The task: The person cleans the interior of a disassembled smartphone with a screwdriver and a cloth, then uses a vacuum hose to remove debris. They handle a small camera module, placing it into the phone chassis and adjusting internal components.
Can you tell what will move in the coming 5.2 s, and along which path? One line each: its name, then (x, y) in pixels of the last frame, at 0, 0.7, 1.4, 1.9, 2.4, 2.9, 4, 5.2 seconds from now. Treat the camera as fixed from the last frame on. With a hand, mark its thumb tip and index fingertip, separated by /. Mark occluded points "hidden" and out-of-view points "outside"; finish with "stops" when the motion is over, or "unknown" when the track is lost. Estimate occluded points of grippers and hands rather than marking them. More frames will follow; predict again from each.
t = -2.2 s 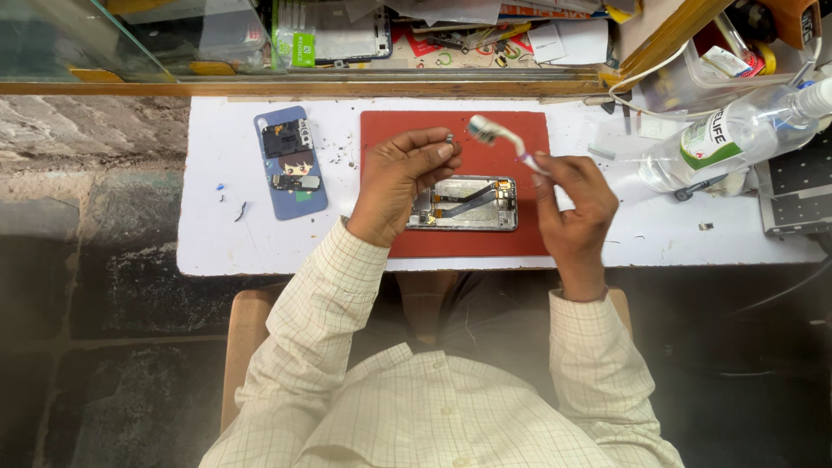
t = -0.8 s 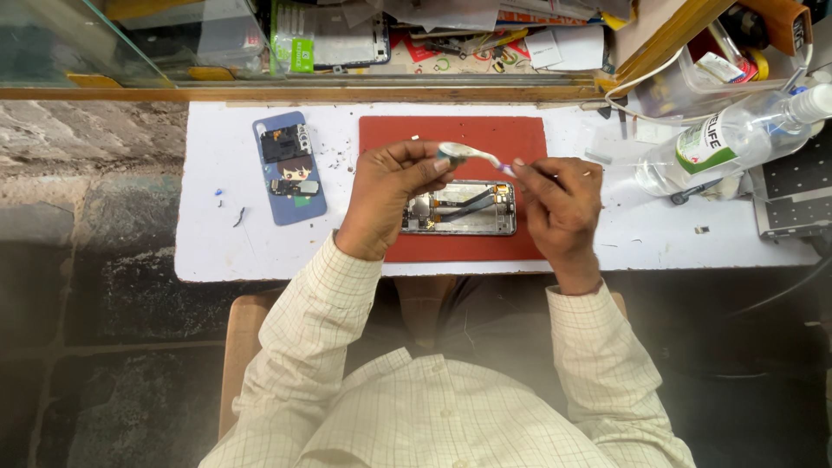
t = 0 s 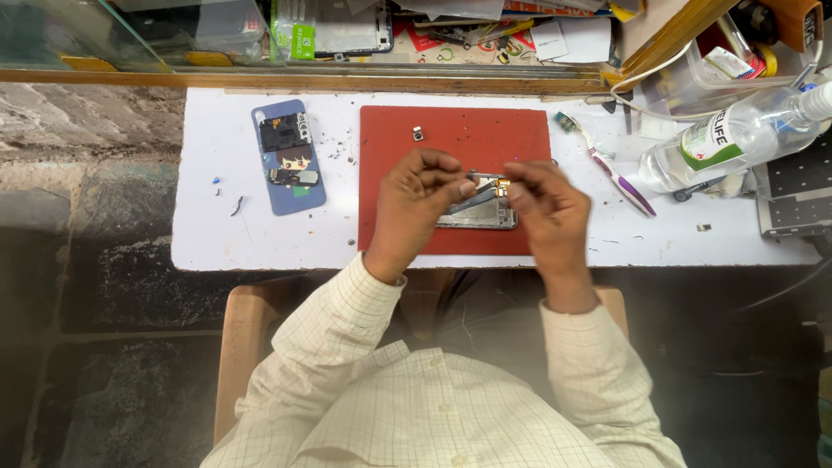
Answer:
open smartphone chassis: (468, 205) (456, 201) (453, 200) (475, 161) (462, 155) (460, 157) (454, 194) (447, 198)
tiny camera module: (471, 177) hidden hidden hidden hidden (511, 132) (504, 183) (503, 160)
left hand: (465, 185)/(455, 165) (407, 236)/(402, 178) (410, 225)/(415, 152) (450, 138)/(450, 87) (451, 124)/(462, 86) (440, 115)/(456, 91) (426, 198)/(391, 167) (394, 203)/(380, 189)
right hand: (511, 188)/(510, 171) (527, 176)/(525, 168) (503, 185)/(501, 184) (519, 180)/(512, 172) (508, 180)/(504, 174) (519, 147)/(522, 131) (505, 191)/(511, 181) outside

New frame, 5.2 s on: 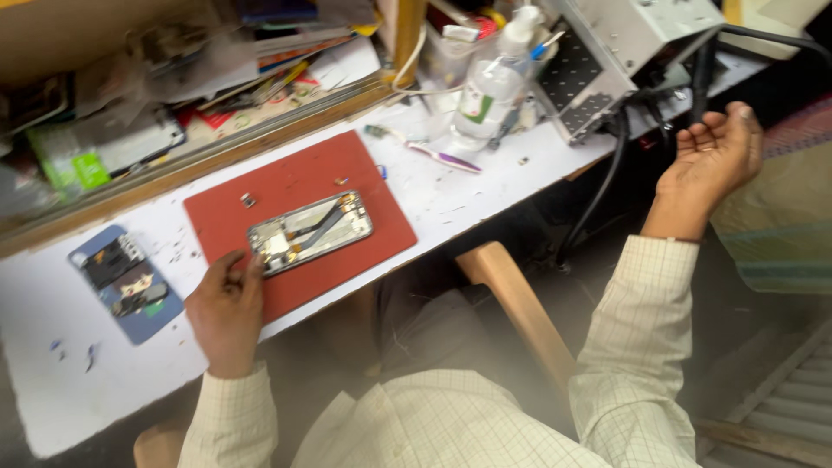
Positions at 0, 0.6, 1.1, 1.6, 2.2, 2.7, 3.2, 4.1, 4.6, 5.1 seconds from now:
open smartphone chassis: (311, 233) (311, 233) (311, 233) (311, 233) (311, 233) (308, 224) (312, 226) (316, 219) stops
black hot air gun with hose: (703, 72) (703, 72) (703, 72) (703, 72) (703, 72) hidden hidden (372, 285) (368, 275) (367, 282)
left hand: (257, 261)/(240, 255) (252, 261)/(240, 262) (254, 268)/(243, 265) (261, 269)/(249, 263) (264, 261)/(243, 251) (289, 273)/(238, 215) (291, 269)/(226, 212) (290, 269)/(234, 209) stops
right hand: (746, 109)/(729, 108) (808, 76)/(743, 85) outside unknown

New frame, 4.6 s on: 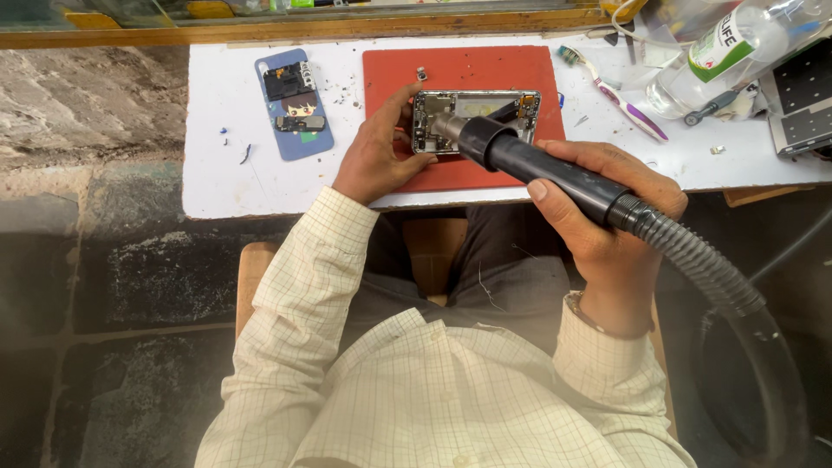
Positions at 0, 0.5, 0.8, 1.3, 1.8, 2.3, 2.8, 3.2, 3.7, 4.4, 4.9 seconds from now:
black hot air gun with hose: (546, 170) (541, 179) (555, 193) (541, 161) (543, 159) (423, 141) (372, 118) (353, 113) (536, 134) (546, 154) (552, 186)
left hand: (435, 160)/(417, 81) (435, 159)/(416, 79) (433, 157)/(416, 77) (434, 157)/(416, 77) (435, 158)/(417, 76) (434, 149)/(418, 90) (431, 143)/(430, 126) (431, 143)/(429, 119) (435, 161)/(417, 83) stops
right hand: (531, 182)/(550, 151) (529, 188)/(546, 160) (546, 207)/(560, 176) (530, 175)/(549, 149) (538, 173)/(556, 146) (428, 162)/(434, 125) (349, 126)/(358, 100) (334, 122)/(340, 94) (537, 148)/(549, 115) (536, 164)/(554, 139) (543, 193)/(557, 165)

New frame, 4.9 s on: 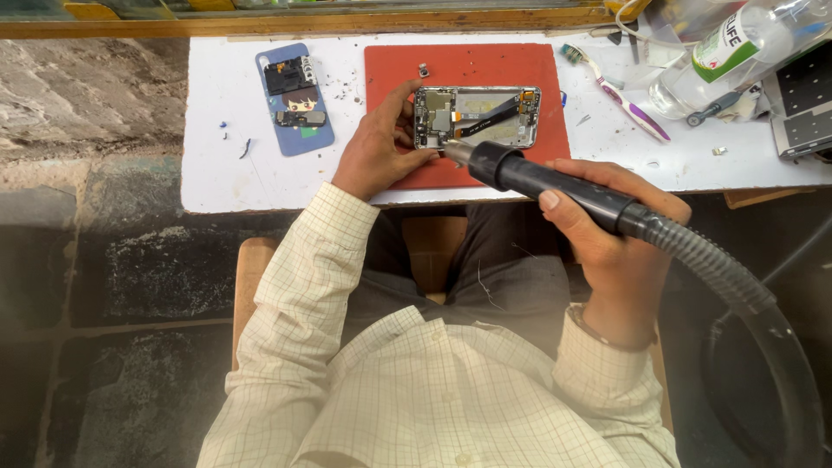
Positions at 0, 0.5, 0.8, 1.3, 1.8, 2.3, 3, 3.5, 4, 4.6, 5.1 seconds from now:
black hot air gun with hose: (554, 186) (549, 145) (527, 156) (548, 154) (534, 151) (530, 162) (555, 156) (564, 165) (561, 185) (522, 143) (527, 151)
right hand: (545, 193)/(560, 164) (542, 154)/(561, 127) (517, 168)/(533, 137) (542, 164)/(559, 135) (528, 163)/(544, 133) (523, 173)/(537, 143) (549, 166)/(565, 139) (556, 174)/(571, 147) (555, 191)/(567, 164) (516, 153)/(533, 122) (521, 163)/(535, 133)

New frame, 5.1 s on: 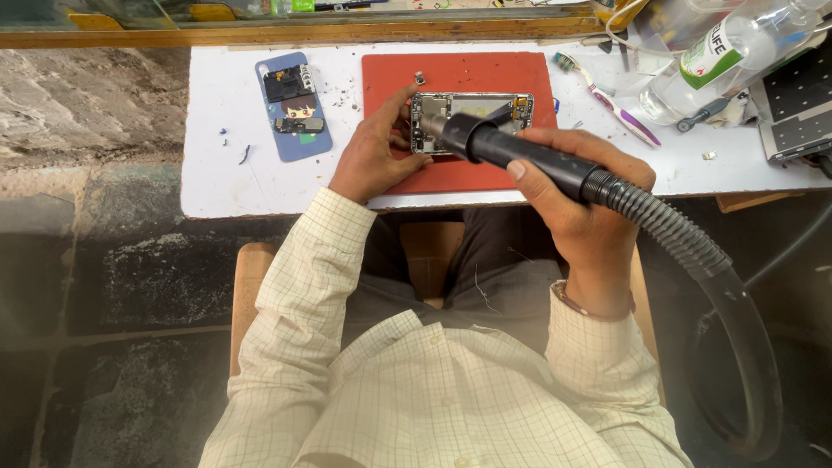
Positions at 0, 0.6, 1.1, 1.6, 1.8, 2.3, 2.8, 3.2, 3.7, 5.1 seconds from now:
black hot air gun with hose: (523, 155) (546, 188) (526, 163) (521, 126) (550, 122) (523, 133) (570, 170) (548, 127) (548, 148) (536, 137)
right hand: (517, 166)/(530, 137) (544, 197)/(557, 170) (524, 174)/(537, 145) (520, 131)/(532, 107) (544, 125)/(556, 105) (522, 138)/(531, 115) (566, 179)/(578, 154) (543, 129)/(550, 106) (544, 152)/(553, 128) (537, 138)/(542, 116)

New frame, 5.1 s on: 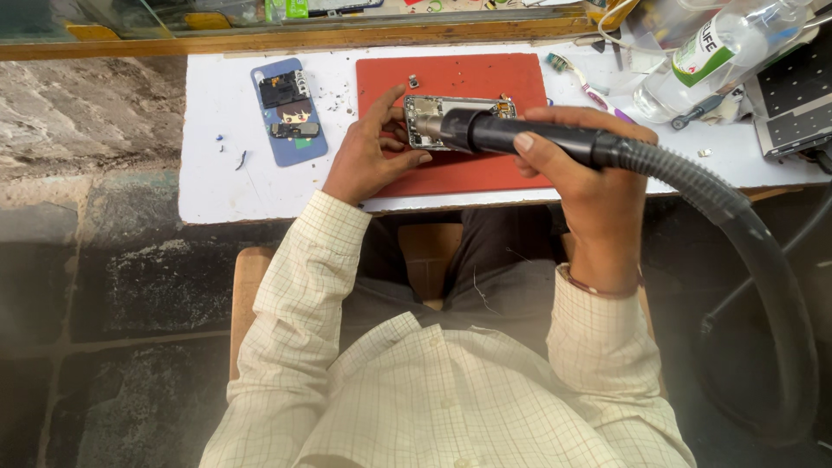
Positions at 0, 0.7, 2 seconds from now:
black hot air gun with hose: (525, 137) (632, 174) (632, 149)
right hand: (525, 138)/(531, 115) (635, 174)/(650, 155) (634, 152)/(652, 134)

